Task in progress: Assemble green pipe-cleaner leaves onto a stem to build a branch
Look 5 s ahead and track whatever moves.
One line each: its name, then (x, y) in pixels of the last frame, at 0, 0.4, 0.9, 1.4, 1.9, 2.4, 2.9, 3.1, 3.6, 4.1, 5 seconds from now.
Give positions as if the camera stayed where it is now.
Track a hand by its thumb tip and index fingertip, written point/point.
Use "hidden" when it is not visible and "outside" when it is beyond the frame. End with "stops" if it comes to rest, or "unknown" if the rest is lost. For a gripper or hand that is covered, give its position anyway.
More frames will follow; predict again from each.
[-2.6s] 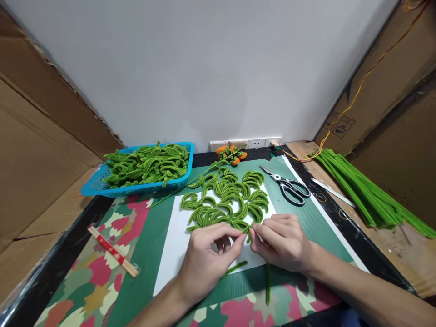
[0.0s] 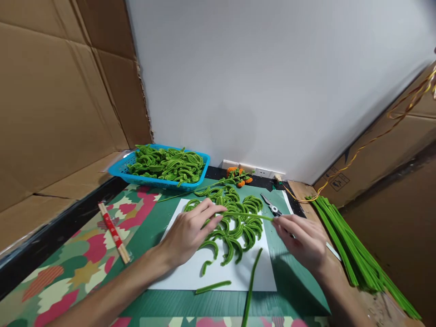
long green pipe cleaner: (255, 216) (264, 209) (268, 206) (261, 235) (256, 241) (254, 244) stops
left hand: (219, 217)/(226, 213) (227, 225)/(227, 237) (243, 247)/(241, 263) (252, 262)/(248, 276) (253, 265)/(251, 280) (255, 272)/(249, 291) (255, 273)/(250, 291) (254, 272)/(250, 290) (254, 281)/(241, 298) (253, 271)/(238, 286) (253, 279)/(235, 292)
right hand: (279, 224)/(272, 226) (274, 208)/(274, 226) (279, 221)/(267, 208) (272, 216)/(259, 212) (265, 217)/(258, 217) (261, 219)/(255, 221) (259, 220)/(254, 222) (260, 221)/(256, 222) (267, 210)/(254, 212) (272, 210)/(261, 207) (266, 214)/(265, 213)

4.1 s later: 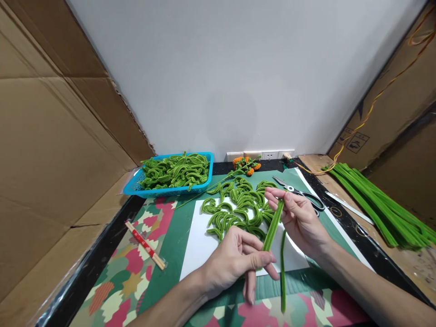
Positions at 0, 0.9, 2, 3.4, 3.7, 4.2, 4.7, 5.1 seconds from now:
long green pipe cleaner: (273, 228) (273, 230) (277, 225) (278, 231) (273, 223) (253, 230) (277, 212) (263, 213)
left hand: (278, 257)/(267, 272) (279, 264)/(264, 278) (279, 262)/(276, 278) (282, 269)/(270, 285) (264, 230)/(269, 247) (250, 218)/(242, 230) (257, 223)/(262, 224) (243, 209)/(245, 220)
right hand: (283, 192)/(272, 192) (279, 198)/(278, 197) (287, 192)/(281, 197) (284, 193)/(280, 194) (280, 197)/(276, 191) (257, 245)/(255, 246) (268, 221)/(266, 218) (269, 213)/(266, 213)

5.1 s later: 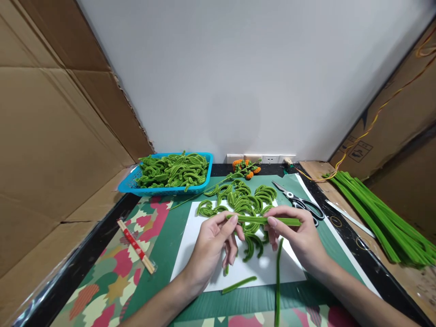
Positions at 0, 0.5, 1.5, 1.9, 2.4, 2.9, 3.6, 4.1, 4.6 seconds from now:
long green pipe cleaner: (261, 220) (257, 228) (256, 231) (255, 230) (253, 233) (256, 241) (260, 244) (255, 234) (255, 235)
left hand: (240, 214)/(242, 226) (247, 223)/(251, 227) (250, 224)/(248, 238) (254, 232)/(249, 236) (256, 234)/(250, 237) (260, 242)/(255, 247) (261, 246)/(262, 254) (257, 235)/(250, 235) (256, 235)/(253, 237)
right hand: (267, 220)/(263, 220) (260, 229)/(259, 230) (263, 234)/(262, 234) (260, 227)/(261, 241) (262, 246)/(255, 252) (263, 243)/(264, 254) (263, 253)/(269, 266) (267, 241)/(260, 239) (270, 244)/(259, 242)

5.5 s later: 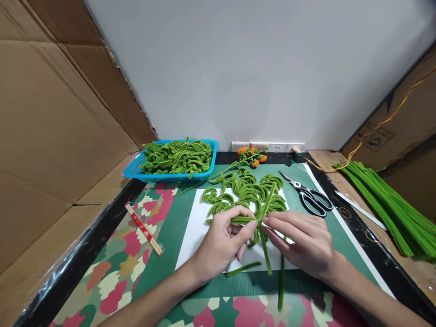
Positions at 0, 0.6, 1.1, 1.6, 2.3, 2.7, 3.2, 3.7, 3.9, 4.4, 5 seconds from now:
long green pipe cleaner: (259, 223) (260, 226) (261, 229) (258, 220) (261, 228) (263, 231) (260, 222) (262, 229) (261, 227) (265, 222) (267, 220)
left hand: (261, 225)/(256, 224) (262, 225)/(260, 228) (257, 232)/(262, 234) (260, 223)/(257, 227) (258, 230)/(260, 234) (252, 239)/(265, 242) (261, 221)/(257, 225) (255, 235)/(262, 236) (254, 234)/(263, 240) (254, 215)/(256, 224) (255, 223)/(249, 232)
right hand: (269, 228)/(265, 228) (276, 238)/(264, 230) (266, 230)/(266, 237) (276, 223)/(262, 221) (274, 234)/(262, 231) (262, 235)/(266, 249) (277, 229)/(263, 224) (269, 230)/(263, 236) (256, 230)/(266, 244) (267, 221)/(274, 235) (265, 215)/(274, 233)

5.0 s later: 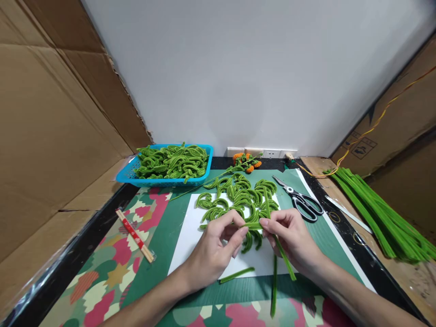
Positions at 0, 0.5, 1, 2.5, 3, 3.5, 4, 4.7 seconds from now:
long green pipe cleaner: (262, 225) (264, 226) (265, 218) (263, 236) (267, 254) (251, 235) stops
left hand: (250, 229)/(244, 238) (243, 229)/(245, 237) (250, 225)/(251, 222) (254, 240)/(254, 251) (259, 261)/(267, 262) (251, 225)/(243, 231) (255, 222)/(249, 224) (258, 225)/(252, 223)
right hand: (260, 220)/(269, 239) (262, 223)/(263, 239) (267, 220)/(266, 228) (246, 254)/(255, 260) (250, 277)/(266, 273) (259, 243)/(256, 234) (260, 231)/(258, 226) (269, 218)/(270, 215)

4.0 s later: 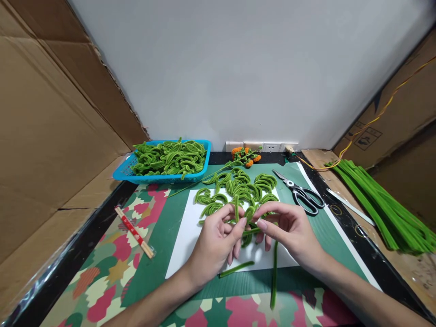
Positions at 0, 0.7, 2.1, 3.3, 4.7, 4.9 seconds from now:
long green pipe cleaner: (247, 229) (246, 227) (249, 225) (248, 217) (247, 217) (246, 214)
left hand: (251, 217)/(246, 219) (255, 220)/(249, 219) (257, 228)/(253, 230) (252, 226)/(248, 229) (257, 224)/(248, 228) (252, 215)/(245, 218)
right hand: (256, 227)/(255, 221) (265, 213)/(267, 210) (257, 225)/(254, 224) (254, 218)/(256, 219) (258, 216)/(255, 222) (255, 216)/(252, 209)

